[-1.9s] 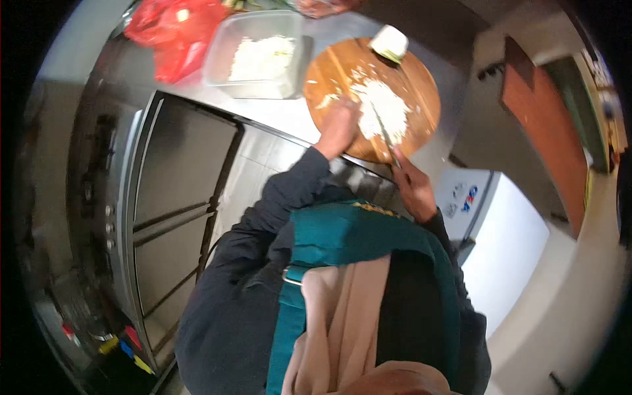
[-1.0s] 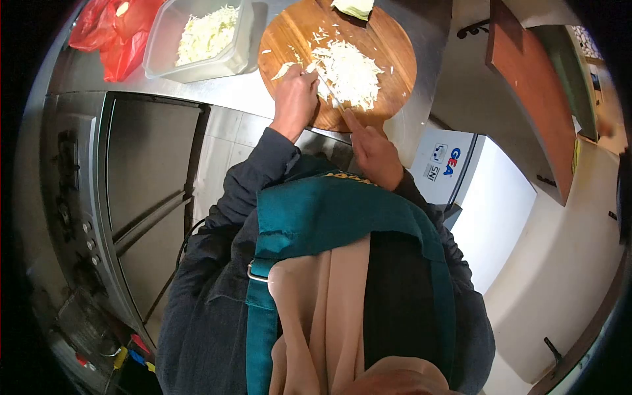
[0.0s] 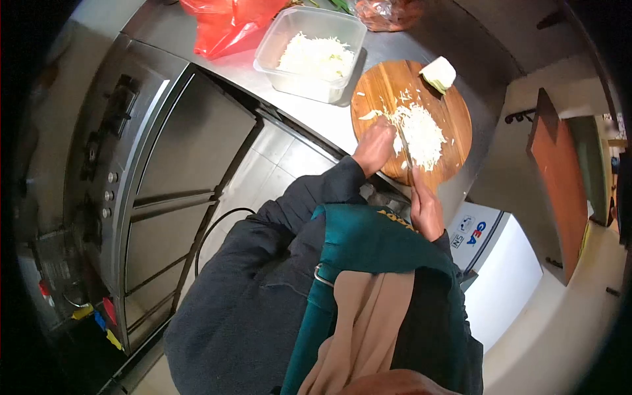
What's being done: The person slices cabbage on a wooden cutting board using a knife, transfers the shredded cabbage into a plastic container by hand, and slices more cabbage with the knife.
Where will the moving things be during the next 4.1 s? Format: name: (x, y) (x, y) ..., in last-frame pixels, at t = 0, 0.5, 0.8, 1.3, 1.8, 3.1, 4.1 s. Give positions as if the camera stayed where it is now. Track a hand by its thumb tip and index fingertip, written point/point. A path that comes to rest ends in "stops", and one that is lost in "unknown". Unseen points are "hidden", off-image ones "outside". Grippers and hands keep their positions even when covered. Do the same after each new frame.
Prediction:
left hand: (387, 140)/(388, 136) (391, 138)/(391, 135) (393, 138)/(391, 136) (393, 138)/(392, 135) (392, 139)/(391, 132) (390, 136)/(387, 132) (374, 111)/(378, 104)
right hand: (414, 193)/(417, 164) (410, 197)/(417, 171) (402, 190)/(407, 166) (401, 188)/(406, 164) (400, 188)/(406, 164) (407, 187)/(411, 163) (416, 198)/(419, 174)

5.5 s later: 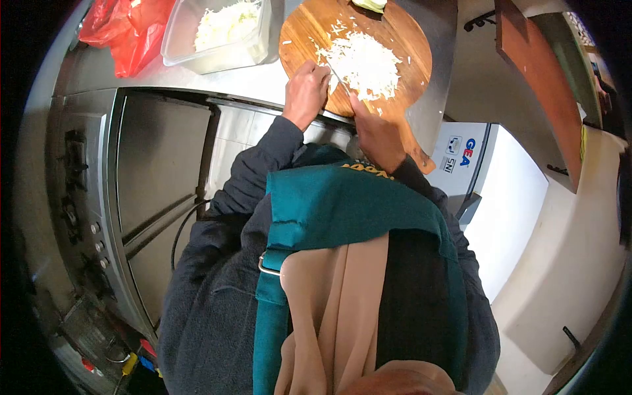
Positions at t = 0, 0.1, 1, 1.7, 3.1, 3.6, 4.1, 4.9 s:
kitchen knife: (344, 86) (350, 94) (350, 89) (348, 91) (357, 87) (374, 105) (408, 80) (391, 78)
pile of shredded cabbage: (365, 65) (365, 65) (365, 65) (365, 65) (365, 65) (365, 65) (365, 65) (365, 50)
left hand: (328, 78)/(327, 74) (327, 77)/(325, 74) (326, 77)/(323, 73) (321, 74)/(312, 70) (325, 74)/(320, 74) (361, 95)/(356, 93) (337, 77)/(326, 56) (367, 67)/(353, 32)
right hand: (361, 127)/(357, 98) (366, 129)/(363, 103) (370, 124)/(363, 98) (369, 123)/(362, 98) (373, 124)/(369, 96) (390, 142)/(387, 118) (417, 108)/(417, 88) (394, 86)/(387, 76)

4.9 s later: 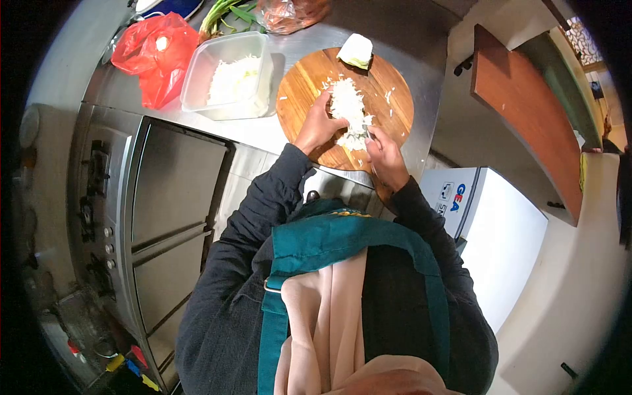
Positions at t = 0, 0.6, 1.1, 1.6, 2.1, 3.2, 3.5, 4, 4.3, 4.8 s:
kitchen knife: (366, 132) (365, 130) (305, 73) (218, 62) (286, 100) (369, 142) (380, 150) (350, 153) (348, 141) (242, 77)
pile of shredded cabbage: (347, 107) (346, 102) (287, 43) (228, 71) hidden hidden hidden hidden hidden hidden
handful of shredded cabbage: hidden hidden (344, 114) (344, 114) (344, 114) (344, 114) (344, 114) (345, 132) (339, 118) (227, 59)
left hand: (348, 123)/(338, 90) (348, 122)/(339, 90) (291, 58)/(283, 30) (202, 72)/(215, 52) (236, 44)/(247, 31) (338, 89)/(356, 82) (326, 106)/(348, 91) (339, 142)/(353, 108) (337, 125)/(347, 105) (225, 67)/(227, 41)
right hand: (368, 140)/(365, 131) (364, 138)/(360, 132) (303, 79)/(303, 71) (228, 86)/(231, 78) (287, 123)/(297, 112) (367, 151)/(370, 142) (378, 160)/(382, 154) (346, 167)/(350, 158) (348, 154)/(348, 147) (242, 86)/(248, 76)

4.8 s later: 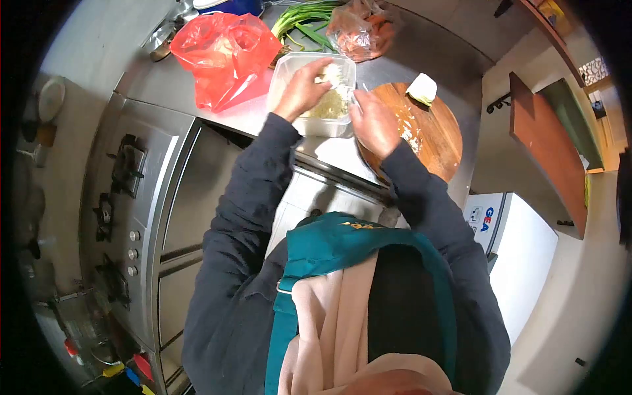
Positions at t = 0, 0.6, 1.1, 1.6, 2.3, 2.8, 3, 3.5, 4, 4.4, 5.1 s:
kitchen knife: (353, 98) (427, 148) (426, 169) (416, 176) (425, 172) (399, 177) (397, 173) (346, 98) (349, 72) (461, 153) (443, 170)
cabbage wedge: (422, 89) (422, 89) (422, 89) (422, 89) (422, 89) (422, 89) (422, 89) (422, 89) (422, 89) (424, 90) (395, 135)
small bunch of cabbage shreds: (408, 133) (408, 133) (408, 133) (408, 133) (405, 151) (401, 153) (398, 148) (328, 79) hidden hidden hidden
left hand: (326, 84)/(331, 59) (338, 73)/(341, 64) (406, 137)/(410, 122) (367, 137)/(369, 119) (393, 148)/(406, 140) (393, 164)/(398, 142) (396, 156)/(397, 141) (328, 83)/(326, 70) (298, 80)/(301, 58) (442, 81)/(428, 61) (419, 140)/(402, 117)
right hand: (354, 107)/(357, 98) (428, 163)/(431, 150) (426, 183)/(431, 169) (410, 194)/(417, 181) (425, 188)/(428, 174) (399, 190)/(401, 176) (399, 187)/(400, 172) (355, 118)/(351, 100) (362, 96)/(359, 78) (464, 163)/(462, 150) (441, 190)/(441, 179)

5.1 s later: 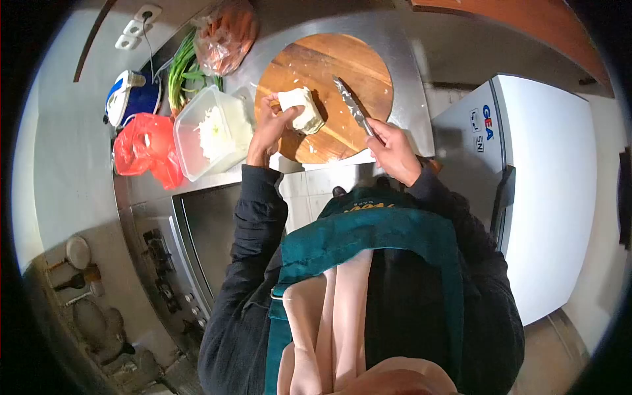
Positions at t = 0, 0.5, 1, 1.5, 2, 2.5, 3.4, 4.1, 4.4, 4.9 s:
kitchen knife: (358, 116) (340, 121) (341, 119) (338, 123) (326, 121) (331, 125) (340, 135) (320, 124) (322, 121) (331, 113)
cabbage wedge: (300, 110) (298, 124) (294, 120) (302, 126) (305, 126) (304, 127) (303, 126) (304, 123) (305, 121) (308, 118)
left hand: (303, 108)/(281, 96) (303, 127)/(280, 105) (297, 110)/(280, 105) (307, 131)/(285, 108) (315, 134)/(297, 106) (314, 136)/(295, 108) (310, 132)/(282, 111) (313, 132)/(286, 110) (312, 132)/(284, 114) (312, 131)/(292, 107)
right hand: (367, 140)/(364, 126) (364, 152)/(355, 126) (364, 150)/(353, 124) (362, 155)/(351, 127) (354, 152)/(341, 127) (353, 150)/(341, 127) (368, 161)/(357, 139) (348, 160)/(333, 132) (346, 152)/(332, 127) (353, 149)/(339, 121)

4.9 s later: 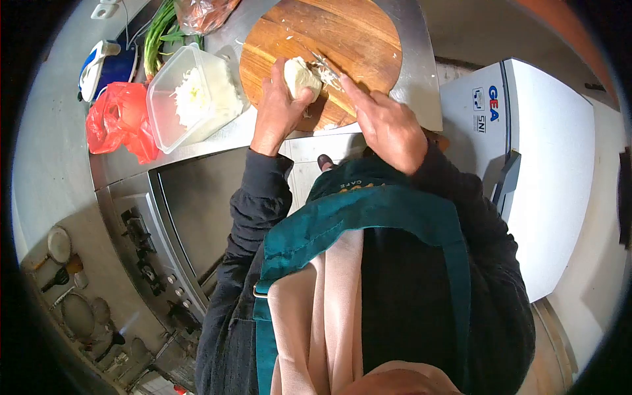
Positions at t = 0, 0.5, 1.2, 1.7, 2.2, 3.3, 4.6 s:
kitchen knife: (335, 71) (330, 90) (332, 92) (320, 82) (324, 85) stops
right hand: (359, 116)/(345, 82) (361, 125)/(348, 98) (360, 125)/(350, 100) (347, 114)/(334, 90) (348, 115)/(336, 90) stops

